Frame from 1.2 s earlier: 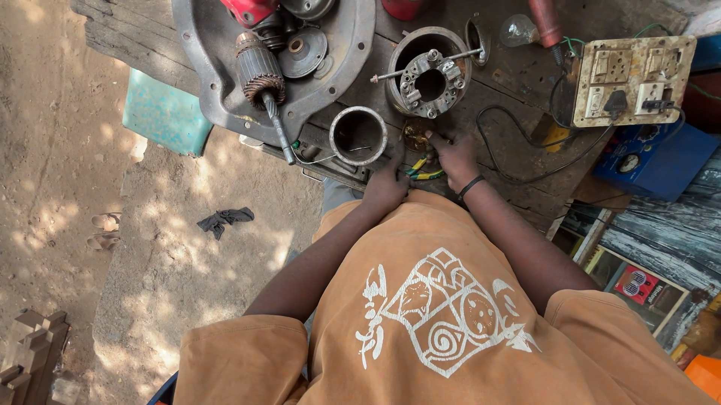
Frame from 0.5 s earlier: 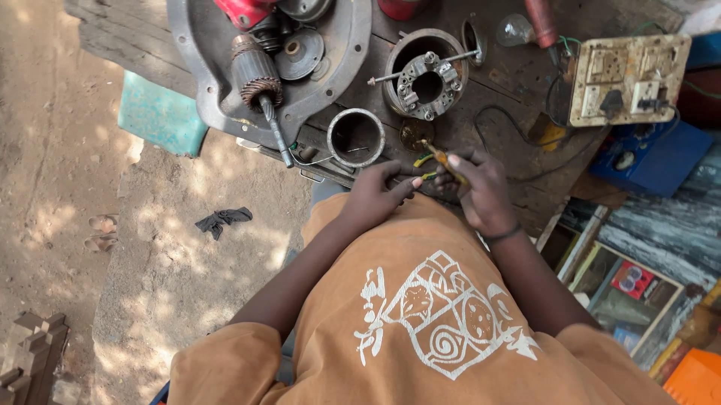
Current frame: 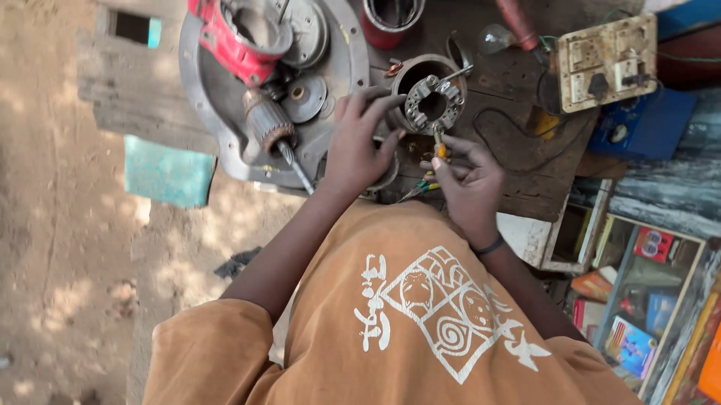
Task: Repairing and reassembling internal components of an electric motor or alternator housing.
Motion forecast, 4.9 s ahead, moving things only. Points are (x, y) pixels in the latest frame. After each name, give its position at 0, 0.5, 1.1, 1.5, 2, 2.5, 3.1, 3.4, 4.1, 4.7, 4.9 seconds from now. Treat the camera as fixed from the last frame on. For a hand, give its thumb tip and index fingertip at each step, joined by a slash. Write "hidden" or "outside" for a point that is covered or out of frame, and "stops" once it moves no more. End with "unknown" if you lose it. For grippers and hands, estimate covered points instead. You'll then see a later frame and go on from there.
small screwdriver with amber handle: (439, 147) (449, 150) (452, 160) (450, 160) (450, 159) (450, 161) (451, 161) (452, 159) (477, 188) (458, 138) (453, 143)
left hand: (398, 135)/(399, 96) (427, 138)/(444, 108) (434, 136)/(444, 109) (432, 137)/(441, 111) (430, 136)/(438, 109) (433, 139)/(433, 105) (434, 137)/(427, 100) (433, 136)/(431, 96) (428, 139)/(422, 92) (347, 192)/(340, 185) (317, 228)/(316, 223)
right hand: (437, 162)/(443, 139) (441, 159)/(450, 157) (441, 163)/(451, 166) (439, 164)/(450, 164) (439, 162)/(450, 163) (438, 168)/(448, 163) (439, 164)/(450, 160) (442, 161)/(453, 154) (474, 190)/(481, 187) (449, 149)/(460, 137) (448, 146)/(458, 135)

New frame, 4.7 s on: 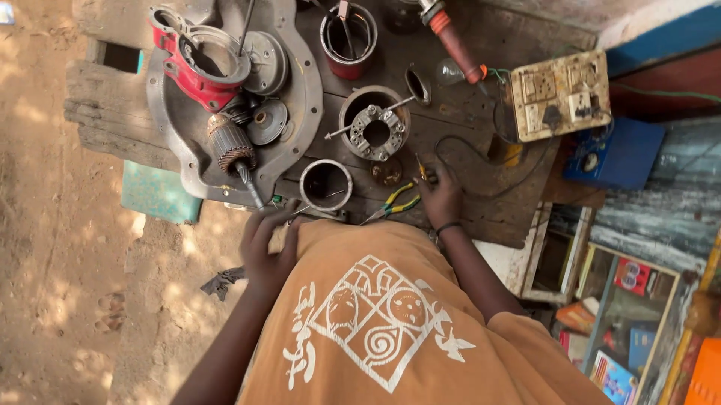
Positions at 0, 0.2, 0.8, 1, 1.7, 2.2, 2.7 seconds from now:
small screwdriver with amber handle: (422, 170) (416, 174) (396, 189) (396, 189) (420, 171) (355, 231) (293, 291)
left hand: (298, 220)/(291, 213) (272, 251)/(270, 246) (265, 285)/(267, 285) (268, 247)/(270, 245) (267, 247)/(266, 251) (325, 248)/(323, 221) (312, 273)/(309, 253)
right hand: (418, 179)/(430, 167) (417, 176)/(428, 166) (415, 154)/(419, 151) (415, 162)/(420, 160) (423, 182)/(434, 174) (388, 239)/(393, 220) (351, 272)/(363, 258)

